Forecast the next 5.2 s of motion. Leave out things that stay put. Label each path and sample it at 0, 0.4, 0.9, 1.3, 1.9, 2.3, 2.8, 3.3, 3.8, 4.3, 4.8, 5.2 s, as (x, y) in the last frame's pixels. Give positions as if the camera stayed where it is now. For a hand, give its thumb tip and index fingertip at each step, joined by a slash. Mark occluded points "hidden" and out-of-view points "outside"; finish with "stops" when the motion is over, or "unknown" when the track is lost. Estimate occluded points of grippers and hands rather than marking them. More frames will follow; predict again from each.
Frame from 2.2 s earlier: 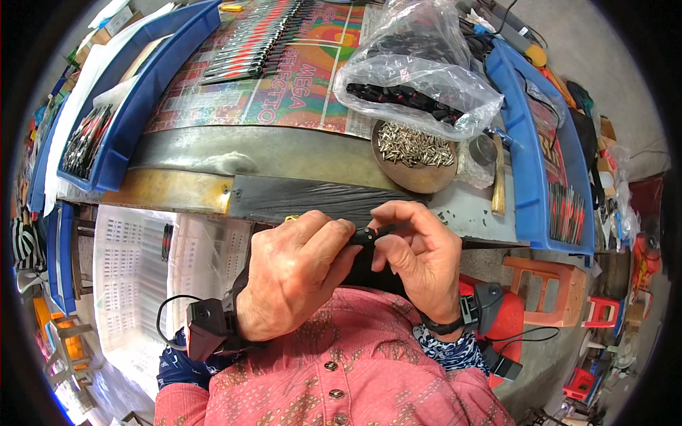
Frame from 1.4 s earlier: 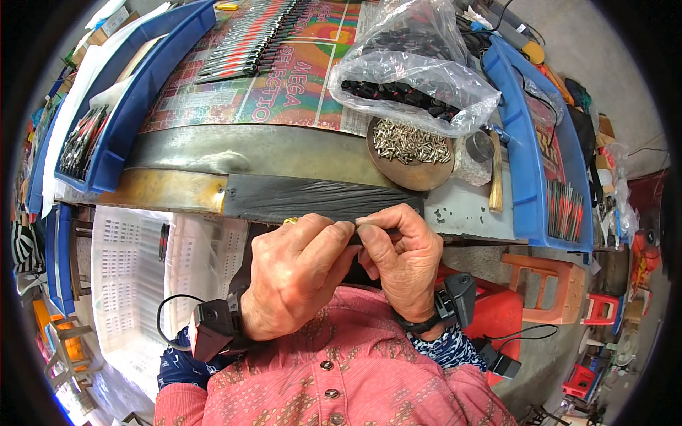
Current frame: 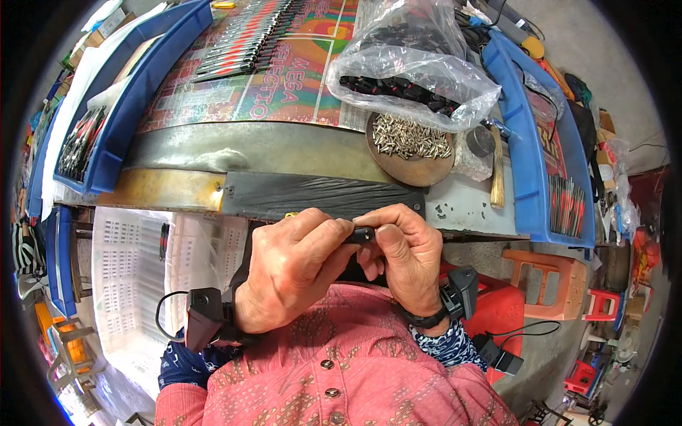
assembled black and red drawing compass: (356, 234) (352, 238) (348, 227) (255, 134) (237, 81) (238, 79) (229, 81) stops
left hand: (345, 248)/(348, 227) (345, 252)/(348, 232) (343, 238)/(339, 219) (258, 145)/(256, 126) (227, 91)/(236, 74) (229, 86)/(238, 72) (215, 94)/(221, 81) (100, 119)/(101, 117) (116, 123)/(113, 121) (117, 126)/(114, 124) (103, 128)/(100, 128) (87, 124)/(87, 113)
right hand: (372, 229)/(360, 222) (360, 231)/(358, 226) (384, 225)/(380, 208) (419, 205)/(413, 196) (410, 206)/(406, 199) (410, 206)/(406, 199) (415, 203)/(410, 198) (415, 197)/(412, 195) (412, 193)/(409, 193) (410, 196)/(408, 196) (448, 204)/(446, 203) (558, 186)/(555, 187)

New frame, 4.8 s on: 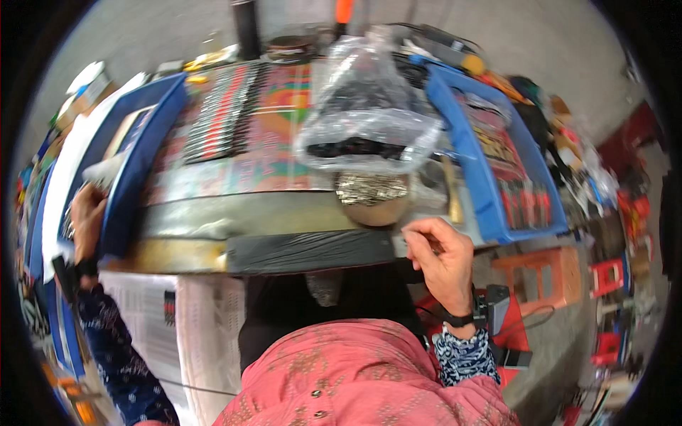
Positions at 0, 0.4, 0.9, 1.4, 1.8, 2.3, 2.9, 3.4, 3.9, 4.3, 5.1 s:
grey and red compass leg: hidden hidden hidden hidden (196, 210) (291, 270) (324, 289) stops
grey and red compass leg: hidden hidden hidden hidden (504, 192) (485, 234) (347, 284) (334, 285) stops
left hand: (102, 198)/(99, 199) (85, 192)/(84, 182) (80, 200)/(78, 184) (151, 208)/(153, 187) (195, 220)/(195, 203) (294, 262)/(292, 249) (327, 281)/(328, 275) (323, 282)/(325, 275) (323, 278)/(327, 273) (324, 275)/(329, 274) (325, 272)/(326, 273)
right hand: (409, 233)/(408, 233) (508, 189)/(507, 191) (500, 187)/(498, 174) (502, 189)/(505, 174) (500, 198)/(506, 201) (473, 233)/(484, 229) (336, 303)/(332, 252) (324, 299)/(321, 252) stops

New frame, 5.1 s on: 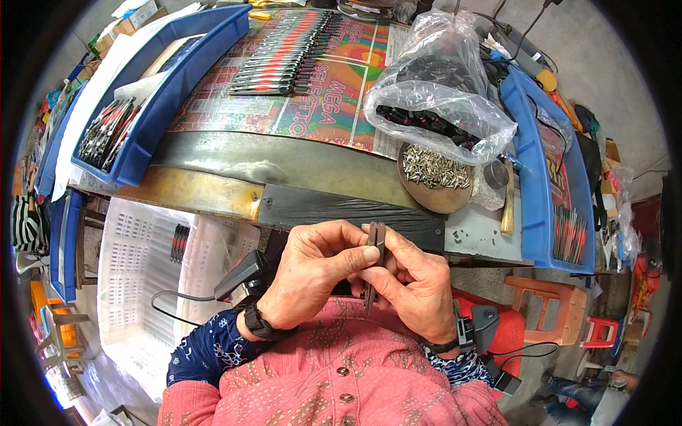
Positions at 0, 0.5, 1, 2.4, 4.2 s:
grey and red compass leg: (370, 266) (373, 254) (379, 186) (385, 156) (377, 253)
grey and red compass leg: (378, 265) (381, 252) (388, 184) (394, 156) (383, 256)
left hand: (373, 249)/(372, 250) (377, 234)/(374, 237) (384, 155)/(386, 160) (396, 130)/(394, 131) (387, 233)/(389, 240)
right hand: (362, 274)/(373, 221) (370, 255)/(374, 204) (370, 183)/(371, 140) (379, 157)/(384, 108) (421, 218)/(407, 211)

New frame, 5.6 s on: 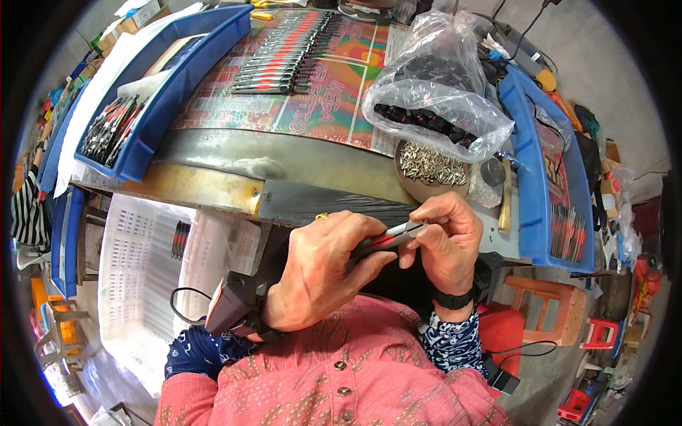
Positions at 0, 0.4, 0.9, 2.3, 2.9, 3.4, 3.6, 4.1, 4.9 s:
grey and red compass leg: (382, 237) (381, 226) (373, 220) (333, 196) (345, 215) (362, 245) (363, 249) (358, 261) (351, 274)
grey and red compass leg: (385, 244) (384, 232) (376, 225) (336, 201) (348, 221) (365, 249) (366, 253) (361, 264) (354, 277)
black plastic compass head: hidden hidden hidden hidden (430, 172) (408, 233) (405, 238) (388, 255) (377, 271)
left hand: (384, 258)/(379, 231) (390, 240)/(388, 216) (383, 233)/(382, 211) (345, 205)/(342, 186) (351, 225)/(353, 206) (368, 258)/(369, 240) (369, 262)/(370, 244) (365, 269)/(370, 252) (362, 281)/(364, 266)
right hand: (423, 229)/(416, 215) (402, 225)/(404, 212) (392, 217)/(395, 205) (422, 124)/(426, 113) (426, 180)/(432, 160) (407, 244)/(410, 220) (405, 248)/(405, 225) (393, 255)/(385, 238) (379, 276)/(379, 258)

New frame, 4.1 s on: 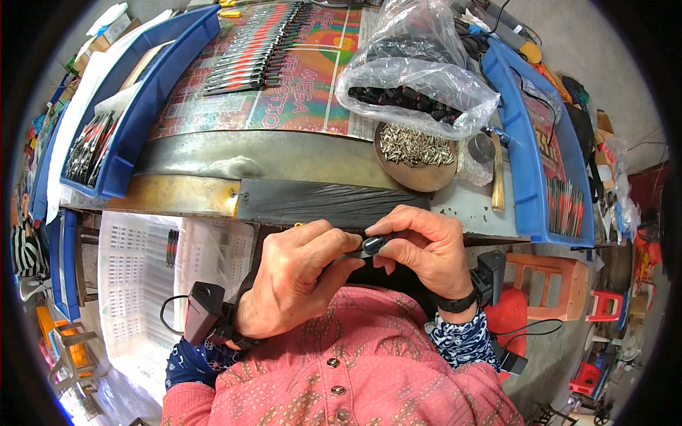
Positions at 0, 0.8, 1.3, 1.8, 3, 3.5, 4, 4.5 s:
grey and red compass leg: (343, 255) (339, 268) (340, 277) (344, 265) (329, 226) (332, 231) (333, 235) (334, 241)
grey and red compass leg: (346, 258) (342, 271) (343, 279) (347, 268) (332, 230) (335, 236) (337, 240) (338, 244)
black plastic compass head: (374, 245) (366, 263) (365, 271) (372, 260) (359, 218) (361, 223) (362, 228) (363, 234)
left hand: (352, 261)/(354, 244) (351, 275)/(352, 258) (352, 283)/(351, 266) (357, 272)/(356, 252) (345, 234)/(343, 211) (347, 237)/(345, 218) (345, 244)/(345, 221) (348, 249)/(346, 229)
right hand: (379, 245)/(369, 228) (368, 268)/(366, 249) (370, 278)/(368, 261) (376, 264)/(371, 248) (399, 193)/(407, 162) (411, 195)/(415, 176) (415, 195)/(418, 186) (416, 202)/(423, 198)

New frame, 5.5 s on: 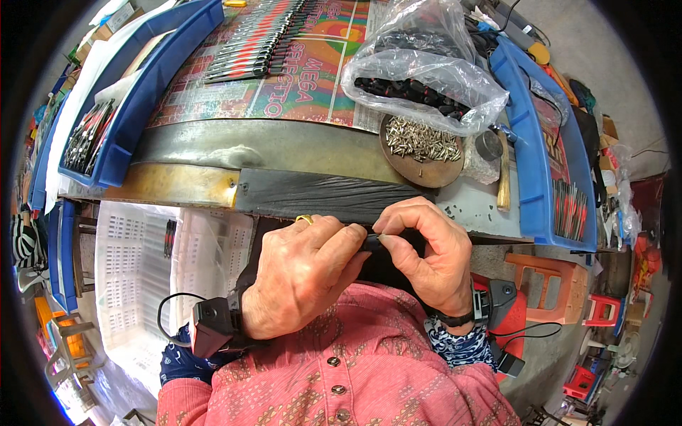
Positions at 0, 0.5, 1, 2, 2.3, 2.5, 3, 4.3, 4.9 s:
black plastic compass head: (372, 242) (370, 240) (376, 236) (385, 221) (371, 209) (366, 206) (370, 212) (379, 231) (381, 226)
small metal pin: (420, 174) (420, 174) (420, 174) (420, 174) hidden hidden hidden (387, 233) hidden
left hand: (359, 258)/(360, 236) (360, 255)/(361, 235) (358, 251)/(362, 231) (363, 236)/(367, 218) (352, 226)/(355, 208) (350, 224)/(352, 206) (354, 230)/(352, 209) (368, 245)/(358, 237) (363, 243)/(361, 228)
right hand: (385, 238)/(391, 228) (383, 240)/(383, 230) (386, 232)/(381, 220) (408, 210)/(413, 199) (423, 195)/(426, 173) (420, 194)/(423, 175) (432, 188)/(433, 182) (385, 237)/(394, 230) (381, 232)/(395, 212)

